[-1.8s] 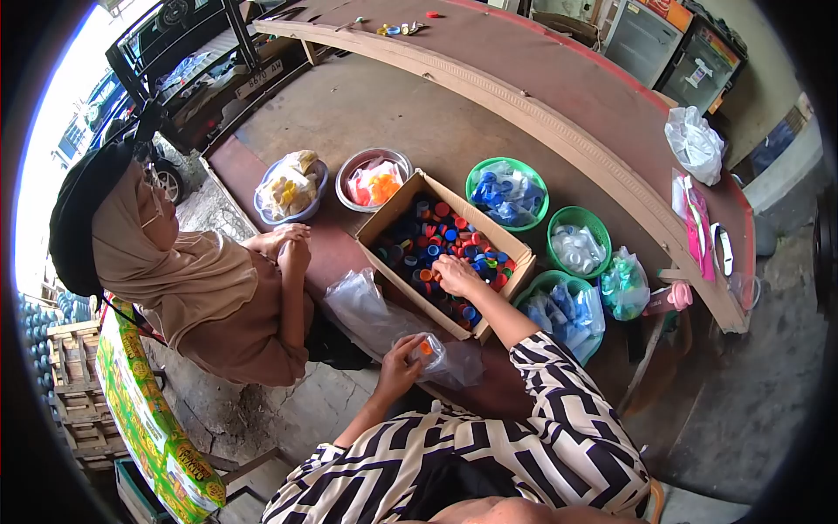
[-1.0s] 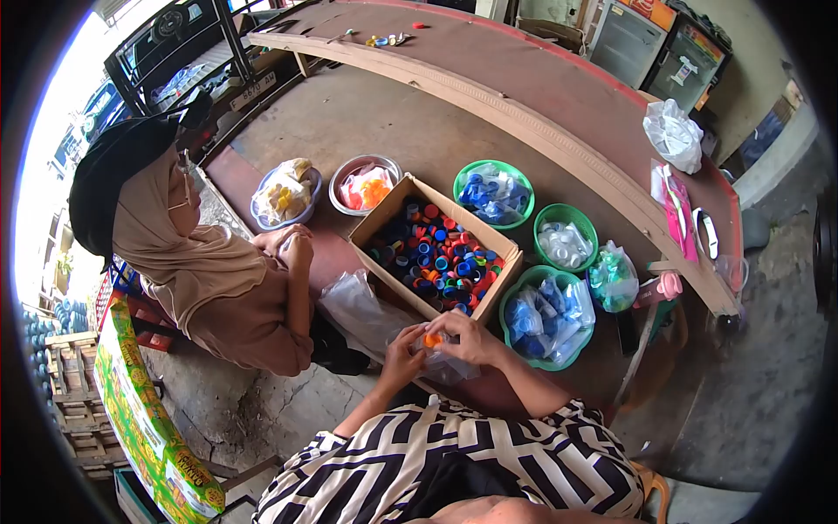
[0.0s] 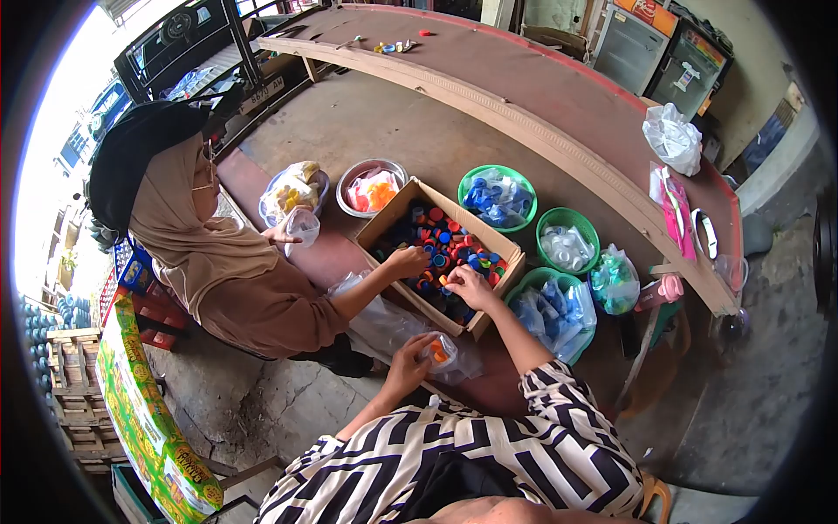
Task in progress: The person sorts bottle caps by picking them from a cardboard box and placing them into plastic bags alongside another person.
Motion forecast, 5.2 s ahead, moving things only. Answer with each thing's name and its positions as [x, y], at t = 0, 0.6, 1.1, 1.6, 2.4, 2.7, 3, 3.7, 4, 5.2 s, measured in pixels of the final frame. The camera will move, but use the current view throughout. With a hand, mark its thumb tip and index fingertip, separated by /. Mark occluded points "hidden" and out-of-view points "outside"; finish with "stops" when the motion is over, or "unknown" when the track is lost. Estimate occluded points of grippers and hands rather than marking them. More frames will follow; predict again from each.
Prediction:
small clear plastic bag: [440, 354] [443, 353] [437, 361] [458, 359] [438, 349] [436, 351] [437, 352] [450, 348] [450, 345] [444, 355]
orange bottle cap: hidden hidden hidden hidden hidden hidden hidden [463, 271] [444, 331] hidden
left hand: [425, 356]/[435, 332] [427, 355]/[439, 331] [424, 366]/[432, 342] [440, 363]/[456, 338] [415, 345]/[425, 318] [416, 349]/[425, 322] [418, 358]/[426, 330] [429, 341]/[440, 316] [430, 339]/[443, 312] [427, 362]/[441, 337]
right hand: [448, 285]/[452, 279] [448, 292]/[444, 285] [443, 278]/[440, 274] [446, 283]/[440, 277] [438, 334]/[433, 322] [451, 286]/[448, 282] [440, 265]/[444, 262] [466, 273]/[469, 269] [453, 321]/[447, 310] [438, 263]/[438, 253]

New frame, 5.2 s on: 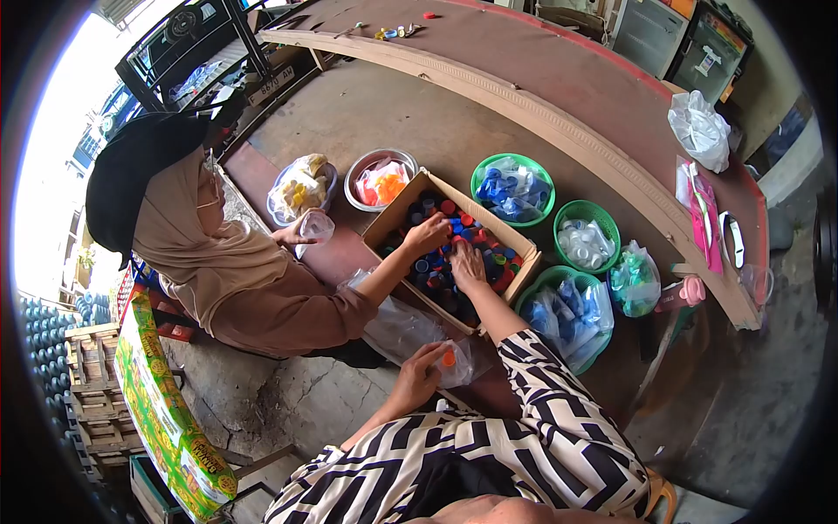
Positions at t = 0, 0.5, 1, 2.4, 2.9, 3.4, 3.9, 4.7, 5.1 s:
small clear plastic bag: [450, 362] [449, 363] [455, 360] [450, 365] [453, 363] [456, 360] [468, 361] [455, 359] [461, 362]
left hand: [432, 368]/[448, 343] [429, 369]/[443, 343] [434, 357]/[447, 329] [427, 371]/[440, 345] [428, 369]/[439, 344] [432, 363]/[446, 336] [448, 354]/[466, 329] [433, 365]/[448, 340] [440, 367]/[455, 341]
right hand: [450, 259]/[450, 249] [452, 267]/[454, 259] [466, 338]/[463, 316] [409, 266]/[405, 261] [414, 270]/[413, 264] [429, 272]/[427, 262] [471, 357]/[466, 338] [432, 272]/[435, 272] [442, 281]/[439, 276]

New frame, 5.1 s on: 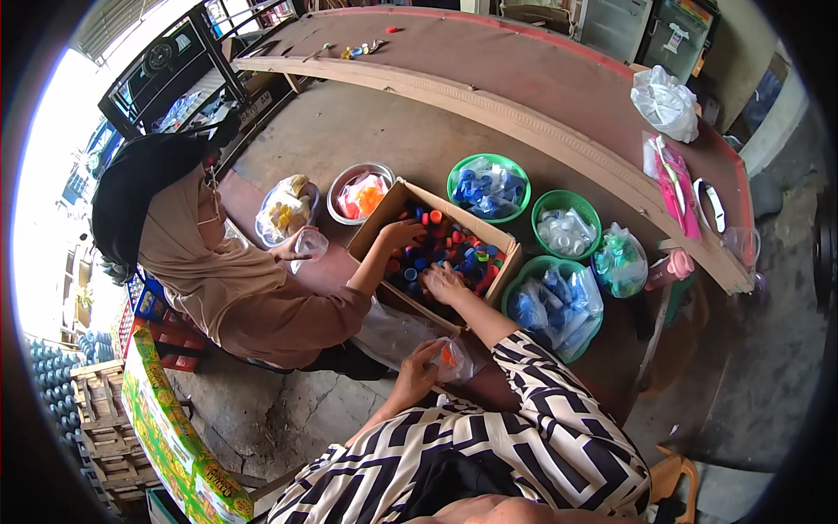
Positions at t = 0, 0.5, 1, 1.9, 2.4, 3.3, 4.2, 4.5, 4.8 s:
small clear plastic bag: [452, 359] [450, 363] [450, 360] [452, 356] [444, 357] [449, 366] [444, 370] [434, 371] [431, 362]
left hand: [431, 366]/[443, 339] [432, 369]/[443, 343] [426, 356]/[434, 328] [430, 365]/[438, 339] [422, 370]/[427, 346] [428, 365]/[438, 338] [421, 376]/[430, 349] [409, 379]/[419, 350] [407, 373]/[416, 345]
right hand: [428, 284]/[425, 280] [442, 283]/[440, 278] [446, 330]/[443, 324] [435, 233]/[432, 231] [397, 245]/[396, 241] [450, 359]/[442, 345] [466, 353]/[465, 344] [492, 321]/[491, 313] [473, 299]/[469, 295]

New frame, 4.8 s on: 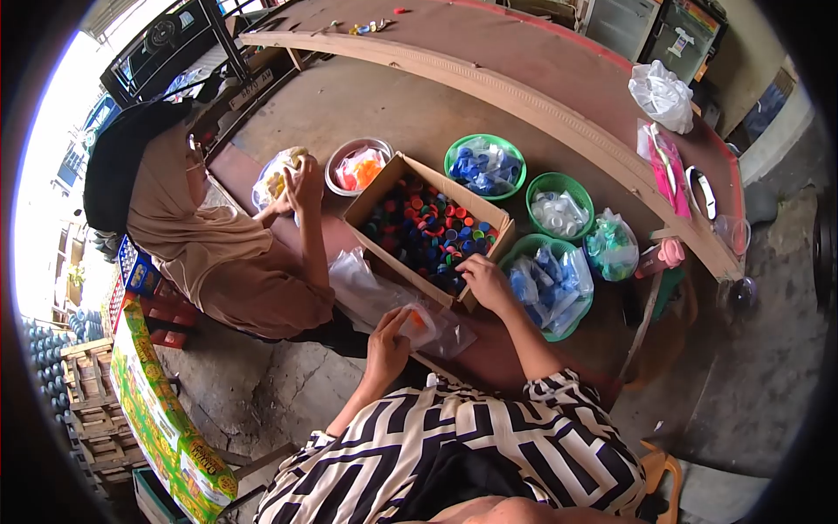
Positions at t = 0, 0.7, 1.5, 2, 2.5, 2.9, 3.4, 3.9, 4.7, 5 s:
small clear plastic bag: [423, 327] [424, 320] [435, 322] [415, 315] [410, 321] [422, 309] [424, 317] [424, 323] [421, 308] [417, 314]
left hand: [399, 338]/[408, 310] [401, 331]/[408, 302] [418, 321]/[425, 292] [396, 329]/[402, 298] [392, 334]/[396, 308] [403, 323]/[411, 294] [406, 329]/[413, 300] [406, 338]/[413, 308] [403, 315]/[408, 285] [399, 326]/[403, 298]
right hand: [466, 269]/[462, 265] [460, 285]/[456, 280] [443, 317]/[435, 301] [438, 242]/[432, 239] [421, 211]/[416, 202] [439, 224]/[435, 219] [436, 231]/[432, 228] [427, 233]/[423, 225] [418, 282]/[417, 269] [418, 218]/[416, 212]

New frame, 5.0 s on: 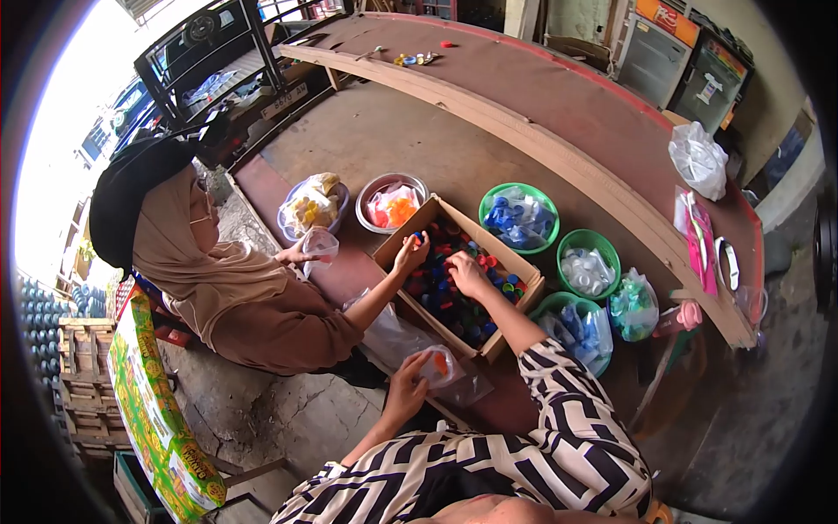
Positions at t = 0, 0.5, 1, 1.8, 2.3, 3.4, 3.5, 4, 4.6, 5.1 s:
small clear plastic bag: [441, 367] [434, 367] [441, 364] [446, 361] [454, 370] [456, 377] [457, 377] [457, 376] [452, 378] [451, 382]
orange bottle cap: hidden hidden hidden [469, 268] [488, 310] hidden hidden hidden hidden hidden
left hand: [423, 377]/[430, 349] [413, 381]/[419, 352] [419, 375]/[426, 346] [426, 370]/[436, 342] [437, 376]/[450, 349] [439, 386]/[449, 359] [439, 386]/[451, 360] [437, 387]/[449, 361] [432, 389]/[444, 363] [432, 394]/[444, 367]
right hand: [449, 265]/[447, 259] [432, 226]/[434, 225] [449, 244]/[442, 238] [471, 267]/[467, 257] [490, 308]/[486, 299] [503, 289]/[499, 281] [509, 295]/[507, 287] [512, 283]/[509, 278] [515, 277]/[509, 270] [507, 279]/[509, 277]

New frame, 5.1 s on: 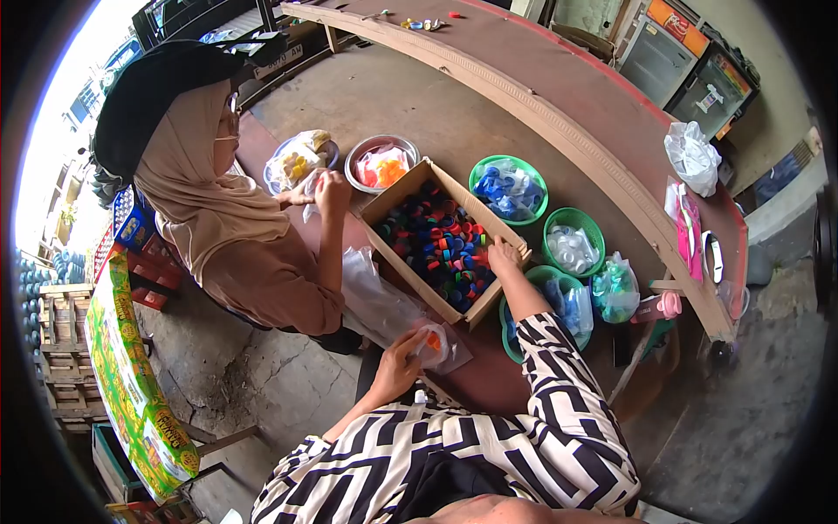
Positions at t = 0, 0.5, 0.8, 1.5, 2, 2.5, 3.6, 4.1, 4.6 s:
orange bottle cap: hidden [485, 240] [489, 262] [447, 336] hidden hidden hidden hidden hidden
left hand: [414, 356]/[428, 328] [414, 358]/[427, 330] [422, 353]/[437, 325] [432, 337]/[444, 309] [425, 346]/[438, 318] [424, 344]/[437, 317] [421, 347]/[436, 319] [419, 355]/[434, 326] [425, 346]/[436, 319]
right hand: [492, 248]/[494, 247] [479, 249]/[486, 235] [483, 266]/[486, 253] [461, 336]/[457, 323] [482, 265]/[474, 265] [481, 274]/[474, 272] [462, 277]/[463, 273] [450, 282]/[450, 279] [460, 311]/[456, 299]

